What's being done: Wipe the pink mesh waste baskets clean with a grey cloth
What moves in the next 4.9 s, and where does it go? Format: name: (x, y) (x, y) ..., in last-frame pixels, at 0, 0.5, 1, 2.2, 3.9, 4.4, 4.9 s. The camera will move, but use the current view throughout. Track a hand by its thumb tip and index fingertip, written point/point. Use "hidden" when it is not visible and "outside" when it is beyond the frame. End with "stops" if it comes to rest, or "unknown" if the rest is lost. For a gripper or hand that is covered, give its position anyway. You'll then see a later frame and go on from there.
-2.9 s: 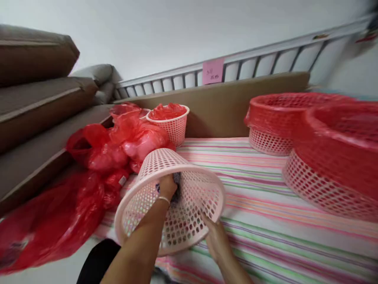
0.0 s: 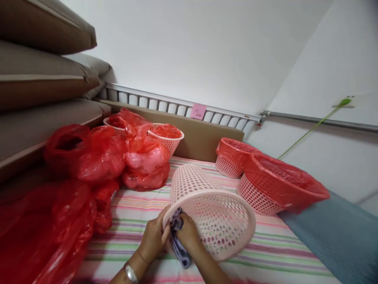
pink mesh waste basket: (207, 213) (203, 211) (202, 205) (199, 208) (203, 214) (208, 218) (211, 215)
grey cloth: hidden (188, 210) hidden (188, 207) (186, 220) (185, 221) (191, 215)
left hand: (166, 223)/(171, 206) (161, 215)/(168, 199) (163, 218)/(167, 201) (161, 217)/(164, 206) (171, 234)/(173, 233) (166, 225)/(172, 215) (173, 233)/(177, 227)

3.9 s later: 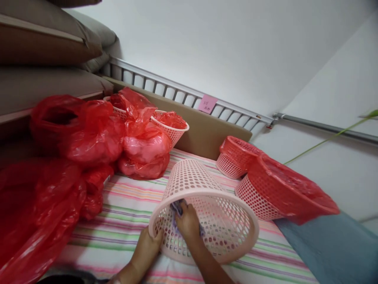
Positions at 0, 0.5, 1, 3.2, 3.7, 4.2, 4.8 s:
pink mesh waste basket: (201, 211) (207, 217) (209, 214) (208, 210) (205, 214) (207, 214) (199, 214)
grey cloth: (180, 213) (179, 214) (186, 209) hidden (175, 241) (180, 201) (163, 242)
left hand: (163, 227)/(166, 226) (160, 218)/(168, 208) (166, 226)/(171, 220) (165, 223)/(169, 213) (168, 225)/(173, 225) (159, 216)/(164, 215) (153, 210)/(157, 205)
right hand: (179, 213)/(180, 204) (180, 209)/(180, 202) (182, 196)/(184, 193) unknown

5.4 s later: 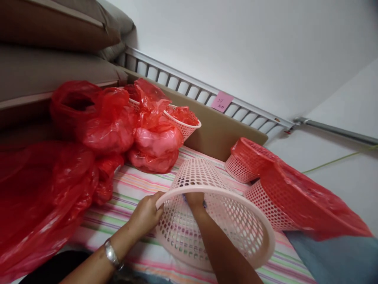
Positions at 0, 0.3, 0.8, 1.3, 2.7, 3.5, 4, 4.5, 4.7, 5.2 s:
pink mesh waste basket: (211, 213) (212, 212) (208, 215) (218, 214) (213, 209) (218, 216) (219, 213) (219, 216) (221, 217) (220, 213)
grey cloth: (194, 200) (186, 200) (174, 234) hidden hidden (190, 209) (192, 202) (184, 231) (191, 211) (192, 202)
left hand: (159, 205)/(168, 199) (165, 214)/(169, 208) (167, 215)/(169, 218) (170, 216)/(175, 208) (173, 224)/(174, 222) (171, 218)/(177, 219) (177, 223)/(176, 235) (179, 223)/(179, 230) (179, 223)/(182, 224) (180, 223)/(179, 230)
right hand: (187, 186)/(186, 184) (187, 187)/(186, 185) (179, 241)/(178, 226) unknown

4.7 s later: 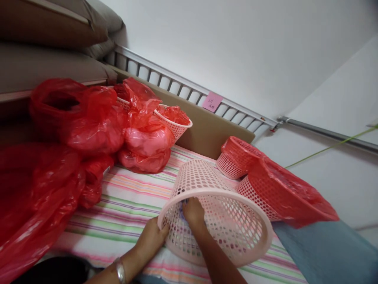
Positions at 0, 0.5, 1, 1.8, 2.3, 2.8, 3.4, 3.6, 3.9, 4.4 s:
pink mesh waste basket: (210, 213) (209, 209) (210, 219) (203, 210) (207, 219) (203, 211) (205, 215) stops
grey cloth: (183, 210) (184, 201) (171, 232) (179, 204) (181, 222) (177, 229) (173, 239) (180, 214) (184, 200) (178, 214)
left hand: (170, 221)/(173, 223) (171, 222)/(170, 229) (166, 218)/(167, 223) (166, 221)/(163, 236) (164, 221)/(163, 229) (164, 224)/(164, 233) (166, 223)/(166, 232) (163, 222)/(167, 228) (163, 218)/(166, 221) (166, 219)/(166, 228)
right hand: (186, 201)/(188, 197) (187, 190)/(188, 187) (177, 238)/(176, 222) (179, 199)/(181, 193) (186, 228)/(185, 216) (180, 187)/(181, 183) (180, 248)/(178, 231) (183, 212)/(184, 204) (184, 188)/(184, 185) (182, 219)/(183, 210)

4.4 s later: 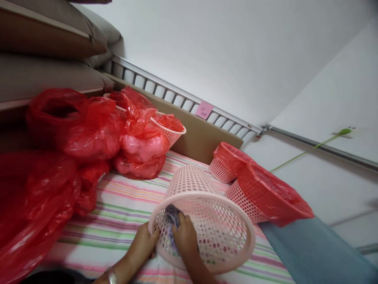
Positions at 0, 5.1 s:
pink mesh waste basket: (200, 219) outside
grey cloth: (173, 219) outside
left hand: (162, 224)/(162, 234) outside
right hand: (177, 224)/(178, 215) outside/(234, 282)

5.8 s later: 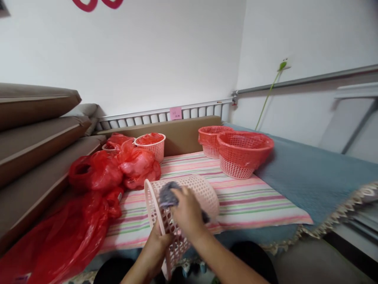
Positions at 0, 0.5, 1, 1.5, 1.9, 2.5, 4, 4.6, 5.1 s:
pink mesh waste basket: (180, 211) (172, 206) (170, 200) (171, 201) (170, 207) (169, 198) hidden (168, 197) (167, 204)
grey cloth: (171, 196) (205, 189) (156, 203) (159, 193) (197, 182) (152, 202) (166, 198) (160, 196) (193, 183)
left hand: (180, 232)/(172, 205) (173, 232)/(168, 211) (174, 233)/(172, 214) (171, 236)/(172, 219) (174, 235)/(170, 214) (172, 230)/(168, 211) unknown
right hand: (177, 204)/(171, 190) (210, 190)/(208, 181) (164, 210)/(155, 191) (168, 198)/(163, 185) (200, 183)/(198, 174) (162, 209)/(152, 193) (176, 202)/(167, 187) (169, 201)/(162, 186) (196, 187)/(194, 177)

